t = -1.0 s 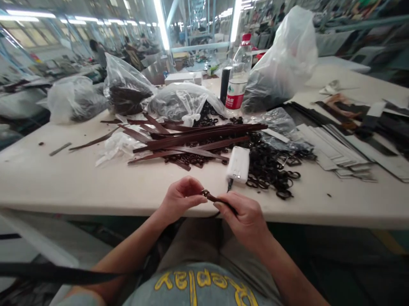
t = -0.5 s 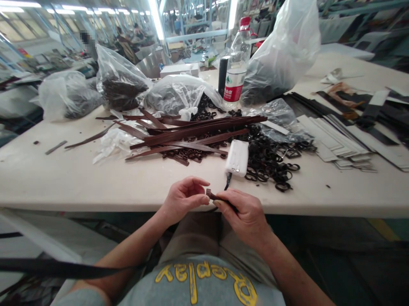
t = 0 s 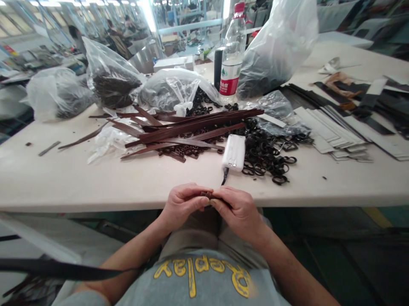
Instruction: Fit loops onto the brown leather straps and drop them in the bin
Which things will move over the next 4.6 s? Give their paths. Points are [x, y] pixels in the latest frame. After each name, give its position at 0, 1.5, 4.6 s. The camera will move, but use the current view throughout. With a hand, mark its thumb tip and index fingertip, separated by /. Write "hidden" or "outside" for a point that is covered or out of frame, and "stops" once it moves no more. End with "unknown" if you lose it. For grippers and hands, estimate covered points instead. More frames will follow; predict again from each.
brown leather strap: [216, 198] [203, 203] hidden
small brown leather loop: [206, 194] [209, 206] hidden
left hand: [209, 200]/[212, 193] [208, 210]/[210, 202] [48, 210]/[48, 206]
right hand: [211, 200]/[207, 202] [212, 212]/[214, 220] unknown

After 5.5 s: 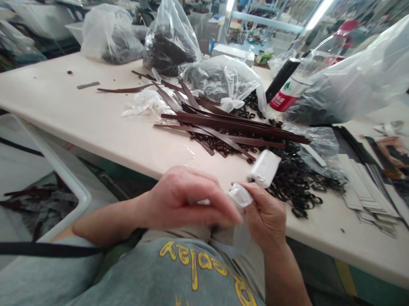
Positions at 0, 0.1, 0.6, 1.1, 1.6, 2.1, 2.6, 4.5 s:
translucent plastic sleeve: [240, 197] [241, 200] [231, 197] [228, 205] [229, 208] [232, 203] [236, 211] [216, 185]
left hand: [225, 222]/[217, 210] [234, 210]/[225, 194] [229, 202]/[229, 214] [229, 213]/[225, 210] [232, 219]/[220, 217] [226, 197]/[223, 210] [229, 234]/[224, 230] [220, 187]/[218, 193]

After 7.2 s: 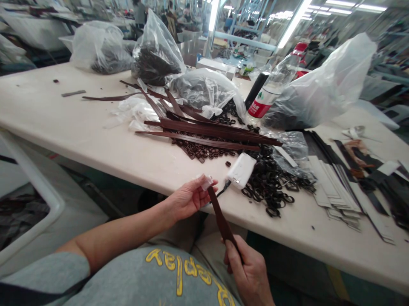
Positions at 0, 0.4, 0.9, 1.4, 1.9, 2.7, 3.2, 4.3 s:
translucent plastic sleeve: [207, 183] [207, 183] [207, 186] [204, 168] [209, 166] [213, 180] [199, 140] [209, 168]
brown leather strap: [227, 234] [225, 231] [223, 233] [219, 204] [220, 203] [218, 204] [214, 190] [211, 188]
left hand: [205, 177]/[209, 180] [205, 177]/[208, 180] [207, 179]/[209, 183] [215, 174]/[220, 181] [217, 191]/[223, 183] [218, 204]/[217, 201] [214, 198]/[217, 194] [213, 178]/[216, 184]
right hand: [228, 242]/[222, 246] [225, 237]/[220, 245] [222, 239]/[217, 245] [218, 214]/[213, 224] [219, 209]/[213, 221] [218, 216]/[215, 230] [219, 214]/[213, 226] [214, 209]/[210, 219]

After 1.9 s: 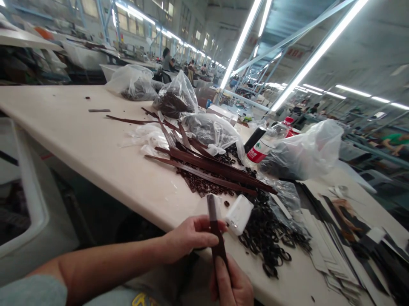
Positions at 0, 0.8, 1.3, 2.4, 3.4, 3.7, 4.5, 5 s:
translucent plastic sleeve: [213, 207] [213, 222] [206, 180] [211, 207] [210, 226] [211, 244] [214, 267] [213, 265]
brown leather strap: [219, 251] [216, 251] [215, 234] [210, 230] [211, 235] [210, 239] [212, 259] [211, 254]
left hand: [220, 237]/[225, 228] [218, 251]/[216, 247] [217, 244]/[218, 240] [215, 221]/[216, 227] [218, 244]/[220, 242] [215, 221]/[216, 222] [205, 208]/[205, 211] [219, 254]/[213, 255]
right hand: [217, 258]/[208, 272] [216, 266]/[209, 285] [218, 264]/[208, 279] [210, 256]/[203, 267] [211, 256]/[207, 263] [211, 256]/[208, 269] [220, 303]/outside [211, 268]/[206, 284]

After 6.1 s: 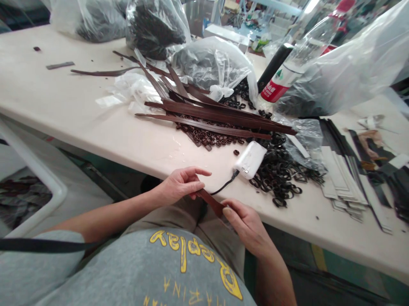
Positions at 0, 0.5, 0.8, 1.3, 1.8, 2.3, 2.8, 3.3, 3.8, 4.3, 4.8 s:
brown leather strap: [219, 209] [220, 209] [223, 206] [215, 210] [215, 211] [219, 217] [246, 213] [244, 209] [248, 194] [234, 194] [229, 194]
small brown leather loop: [236, 152] [236, 152] [236, 152] [236, 152] [236, 152] [236, 152] [236, 152] [230, 158] [221, 166] [223, 182] [218, 183]
left hand: [207, 185]/[211, 175] [207, 187]/[211, 178] [208, 191]/[206, 192] [195, 203]/[195, 200] [202, 211]/[205, 210] [208, 212]/[215, 207] [231, 168]/[234, 168] [237, 153]/[241, 155] [222, 171]/[222, 165] [225, 186]/[224, 181] [219, 185]/[216, 183]
right hand: [225, 209]/[221, 216] [225, 214]/[226, 223] [228, 210]/[227, 214] [220, 218]/[220, 215] [210, 214]/[209, 205] [214, 215]/[209, 213] [238, 209]/[235, 208] [240, 207]/[237, 205] [241, 190]/[240, 190] [228, 190]/[225, 191] [221, 194]/[218, 191]

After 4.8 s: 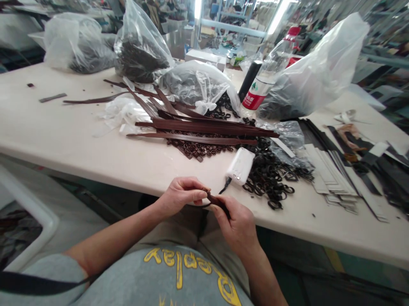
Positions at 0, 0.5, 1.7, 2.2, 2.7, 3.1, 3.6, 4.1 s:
translucent plastic sleeve: hidden hidden hidden hidden [266, 200] [285, 235] hidden hidden
brown leather strap: [220, 203] [214, 205] [204, 204] [203, 203] [288, 198] [285, 235] [221, 246] [221, 227]
small brown leather loop: [208, 194] [210, 201] [211, 212] [217, 217] hidden hidden hidden hidden
left hand: [208, 195]/[206, 193] [214, 206]/[212, 202] [212, 217]/[212, 209] [218, 221]/[218, 211] [249, 238]/[253, 221] [198, 221]/[199, 224] [206, 250]/[210, 255] [205, 214]/[202, 225]
right hand: [213, 204]/[211, 202] [212, 207]/[210, 214] [212, 217]/[210, 225] [214, 219]/[212, 223] [358, 195]/[338, 200] [357, 238]/[342, 241] [230, 250]/[228, 247] [218, 230]/[219, 223]

